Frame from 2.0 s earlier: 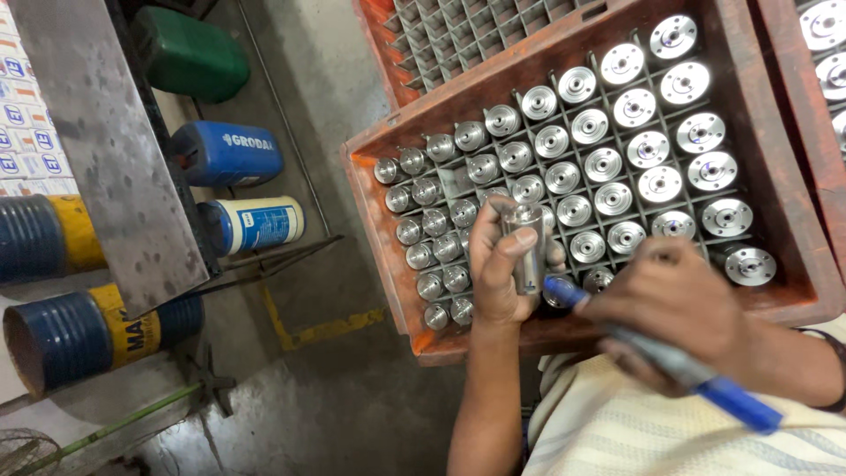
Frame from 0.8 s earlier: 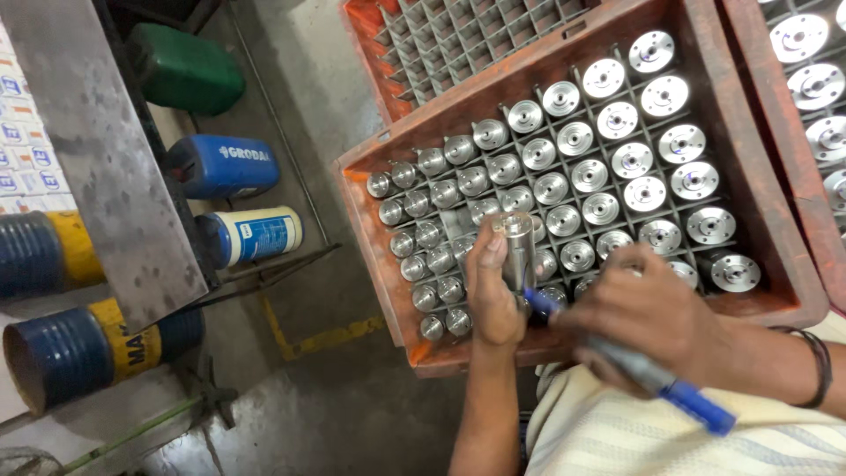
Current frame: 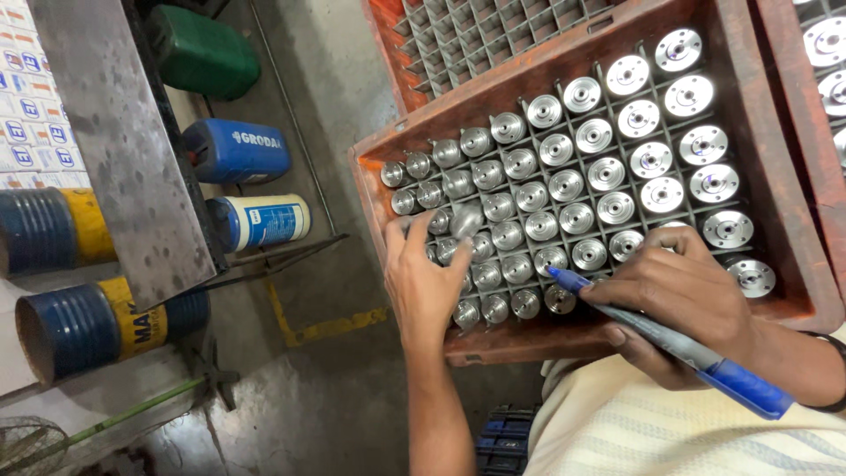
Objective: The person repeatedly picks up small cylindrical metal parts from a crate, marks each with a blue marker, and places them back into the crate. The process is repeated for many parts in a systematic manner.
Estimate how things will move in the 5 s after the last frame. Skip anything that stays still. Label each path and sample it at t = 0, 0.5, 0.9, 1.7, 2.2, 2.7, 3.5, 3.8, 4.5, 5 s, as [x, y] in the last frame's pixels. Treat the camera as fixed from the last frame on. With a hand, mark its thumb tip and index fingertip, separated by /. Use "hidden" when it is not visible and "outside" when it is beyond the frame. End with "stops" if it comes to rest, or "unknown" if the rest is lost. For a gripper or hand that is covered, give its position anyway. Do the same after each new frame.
blue marker pen: [669, 341] [653, 349] [652, 375] [675, 340] [639, 373] [663, 350] [673, 331] [642, 370] [651, 349] [664, 330]
steel cylinder part: [438, 222] [408, 241] [527, 254] [442, 221] stops
steel cylinder part: [414, 233] [414, 233] [414, 233] [415, 234] [491, 251] [518, 263] [417, 227] stops
steel cylinder part: [403, 201] [403, 201] [403, 201] [403, 201] [403, 201] [403, 201] [400, 203] [482, 239] [477, 245] [441, 220]
left hand: [458, 241]/[428, 214] [400, 258]/[390, 214] [497, 237]/[534, 224] [435, 253]/[400, 227] [474, 245]/[493, 221] [508, 250]/[508, 225] [407, 209]/[382, 194] [456, 219]/[486, 200] [469, 224]/[462, 214] [438, 201]/[410, 183]
right hand: [609, 316]/[599, 290] [592, 327]/[582, 302] [590, 348]/[584, 324] [617, 319]/[605, 292] [581, 358]/[566, 322] [600, 326]/[587, 300] [618, 311]/[605, 284] [586, 345]/[572, 318] [596, 325]/[582, 304] [611, 309]/[598, 285]

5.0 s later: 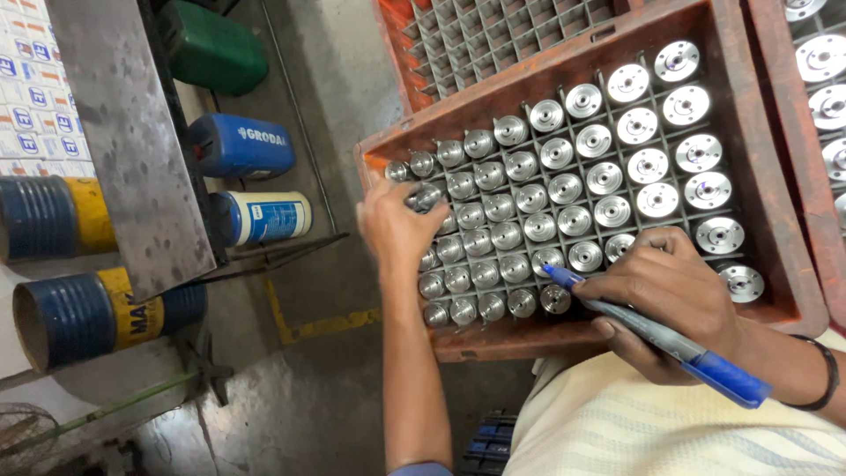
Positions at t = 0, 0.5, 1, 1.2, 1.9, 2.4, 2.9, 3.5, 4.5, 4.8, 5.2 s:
blue marker pen: [654, 333] [627, 358] [629, 353] [645, 335] [625, 364] [647, 345] [646, 331] [618, 362] [641, 327] [721, 322] outside
steel cylinder part: [445, 222] [411, 195] stops
steel cylinder part: [424, 197] [522, 248] [486, 245] [421, 199] [437, 188] stops
steel cylinder part: [422, 164] [422, 164] [422, 164] [422, 164] [469, 234] [520, 248] [428, 159] stops
steel cylinder part: [397, 172] [397, 172] [397, 172] [397, 172] [397, 172] [397, 172] [394, 169] [447, 224] [392, 166] [405, 166] [405, 166]
left hand: [439, 203]/[413, 184] [494, 223]/[530, 212] [474, 229]/[486, 210] [428, 199]/[401, 180] [432, 208]/[467, 192] [517, 234]/[516, 213] [407, 181]/[388, 157] [410, 201]/[447, 187] [394, 180]/[371, 151] [410, 186]/[389, 165] [617, 255]/[599, 234]
right hand: [604, 312]/[592, 288] [569, 336]/[562, 317] [578, 334]/[567, 309] [598, 314]/[584, 285] [576, 335]/[566, 311] [592, 326]/[582, 302] [596, 310]/[585, 283] [573, 337]/[561, 311] [596, 308]/[581, 280] [663, 294]/[657, 263] [843, 299]/outside

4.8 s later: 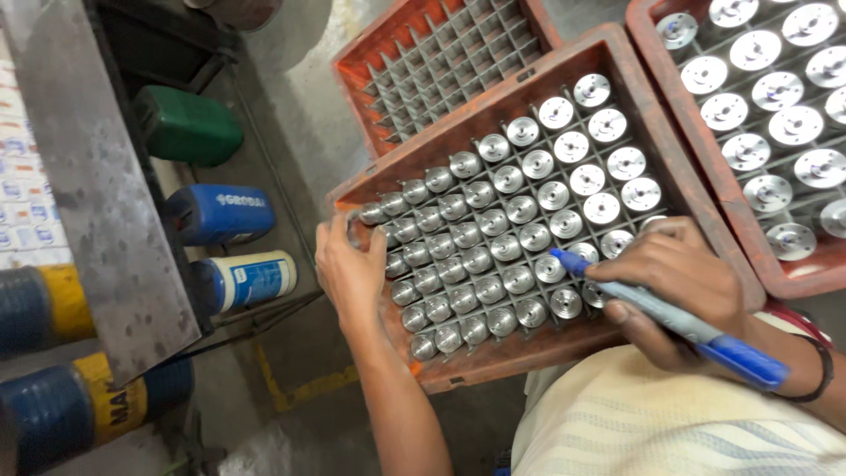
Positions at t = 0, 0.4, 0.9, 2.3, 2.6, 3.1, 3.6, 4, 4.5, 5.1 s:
blue marker pen: [668, 315] [831, 307] outside outside [833, 356] [808, 355] outside outside [837, 319] [805, 326]
steel cylinder part: [616, 245] [616, 245] [595, 263] hidden hidden hidden [623, 236] stops
steel cylinder part: [653, 235] [653, 235] [653, 235] [640, 231] [616, 237] [639, 251] [662, 224] stops
steel cylinder part: [601, 208] [601, 208] [601, 208] [601, 208] [601, 208] [601, 208] [601, 208] [491, 221] [568, 228] [619, 245]
left hand: [382, 230]/[360, 214] [577, 269]/[559, 252] [613, 275]/[569, 248] [651, 247]/[604, 221] [586, 242]/[592, 219] [627, 242]/[605, 223] [605, 241]/[570, 225] [514, 203]/[498, 206] [519, 242]/[540, 199] [616, 224]/[601, 212]
right hand: [615, 297]/[604, 269] [761, 279]/[760, 248] [813, 279]/[789, 250] [798, 285]/[777, 255] [749, 334]/[730, 308] [736, 342]/[718, 318] [780, 293]/[760, 268] [780, 287]/[756, 259] [752, 301]/[732, 279] [725, 314]/[704, 293]

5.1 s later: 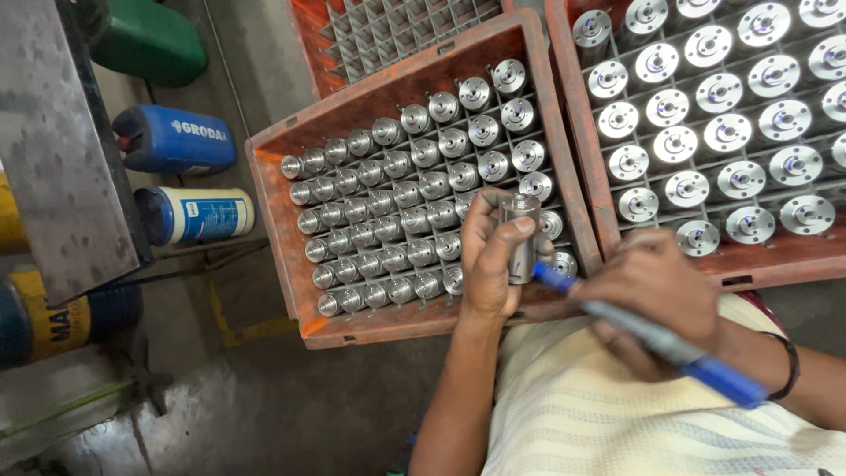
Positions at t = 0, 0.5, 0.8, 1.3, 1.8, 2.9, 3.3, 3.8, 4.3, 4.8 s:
blue marker pen: [648, 333] [682, 312] [691, 310] [627, 340] [669, 324] [629, 314] [652, 305] [666, 300] [617, 320] [621, 330]
steel cylinder part: [520, 238] [494, 201] hidden hidden hidden hidden hidden hidden hidden hidden
steel cylinder part: [535, 186] [535, 186] [528, 194] [521, 228] [522, 205] [540, 188] stops
steel cylinder part: [493, 165] [493, 165] [493, 165] [493, 165] [493, 165] [516, 220] [478, 180] [486, 173] [496, 165] [496, 165]
steel cylinder part: [527, 155] [527, 155] [527, 155] [527, 155] [527, 155] [527, 155] [527, 155] [520, 154] [515, 215] [513, 209]
left hand: [526, 218]/[519, 203] [515, 210]/[486, 178] [543, 208]/[513, 179] [493, 201]/[533, 198] [533, 213]/[509, 188] [512, 194]/[515, 180] [494, 182]/[465, 161] [532, 165]/[504, 145] [479, 185]/[520, 184] [513, 184]/[522, 179]
right hand: [591, 314]/[579, 293] [628, 290]/[619, 261] [637, 288]/[625, 259] [578, 319]/[569, 299] [612, 302]/[604, 277] [582, 295]/[573, 275] [595, 284]/[588, 261] [613, 278]/[607, 253] [572, 293]/[565, 274] [575, 307]/[566, 285]

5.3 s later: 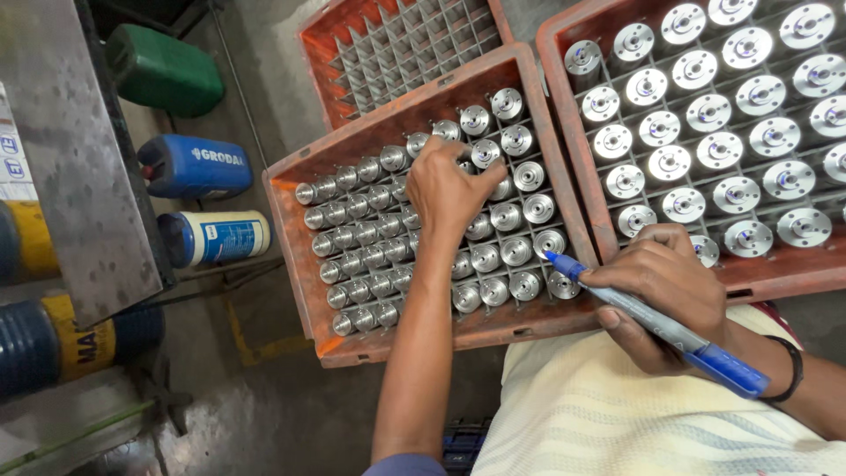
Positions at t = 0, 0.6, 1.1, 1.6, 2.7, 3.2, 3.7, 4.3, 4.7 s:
blue marker pen: [654, 321] [637, 338] [657, 320] [679, 303] [631, 310] [632, 335] [660, 304] [615, 329] [639, 320]
steel cylinder part: [485, 153] [518, 235] [480, 181] [487, 150] stops
steel cylinder part: [516, 140] [516, 140] [516, 140] [516, 140] [520, 222] [523, 222] [520, 136] stops
steel cylinder part: [475, 120] [475, 120] [475, 120] [475, 120] [475, 120] [475, 120] [478, 119] [525, 215] [527, 223]
left hand: [496, 164]/[462, 145] [495, 206]/[527, 196] [496, 182]/[482, 174] [506, 155]/[483, 130] [504, 204]/[526, 190] [515, 197]/[522, 188] [497, 135]/[462, 114] [495, 191]/[535, 186] [518, 204]/[523, 192]
right hand: [601, 302]/[597, 278] [582, 316]/[573, 305] [605, 301]/[594, 278] [629, 285]/[617, 259] [581, 290]/[573, 271] [589, 313]/[576, 292] [610, 287]/[602, 260] [570, 306]/[563, 285] [586, 304]/[578, 284]

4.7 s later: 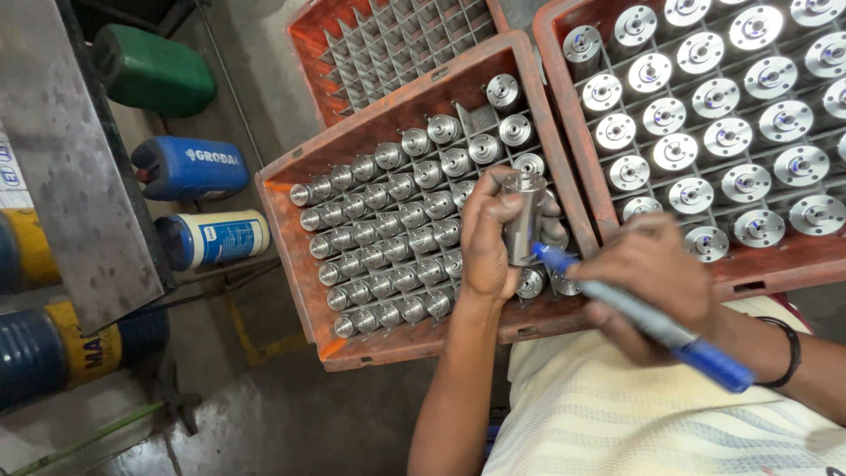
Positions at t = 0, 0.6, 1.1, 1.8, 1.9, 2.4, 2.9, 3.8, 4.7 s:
blue marker pen: [642, 315] [654, 294] [653, 288] [665, 300] [668, 301] [698, 308] [688, 333] [690, 343] [655, 346]
steel cylinder part: [525, 219] [473, 113] stops
steel cylinder part: [502, 90] [503, 93] [539, 195] [486, 124] [492, 97] [503, 91] stops
steel cylinder part: [529, 282] [529, 282] [529, 282] [529, 282] [529, 282] [528, 285] [482, 279] [514, 273] hidden
steel cylinder part: [566, 282] [566, 282] [566, 282] [566, 282] [566, 282] [566, 282] [566, 282] [566, 282] [530, 252]
left hand: [516, 199]/[521, 186] [518, 105]/[485, 89] [513, 167]/[552, 169] [496, 131]/[471, 113] [490, 119]/[468, 80] [537, 300]/[506, 280] [506, 281]/[500, 240] [536, 278]/[526, 257] [499, 221]/[541, 211]
right hand: [588, 299]/[579, 279] [605, 278]/[595, 252] [601, 266]/[590, 239] [612, 281]/[603, 259] [609, 279]/[606, 257] [636, 281]/[628, 259] [622, 309]/[611, 290] [623, 332]/[606, 305] [601, 324]/[591, 307]

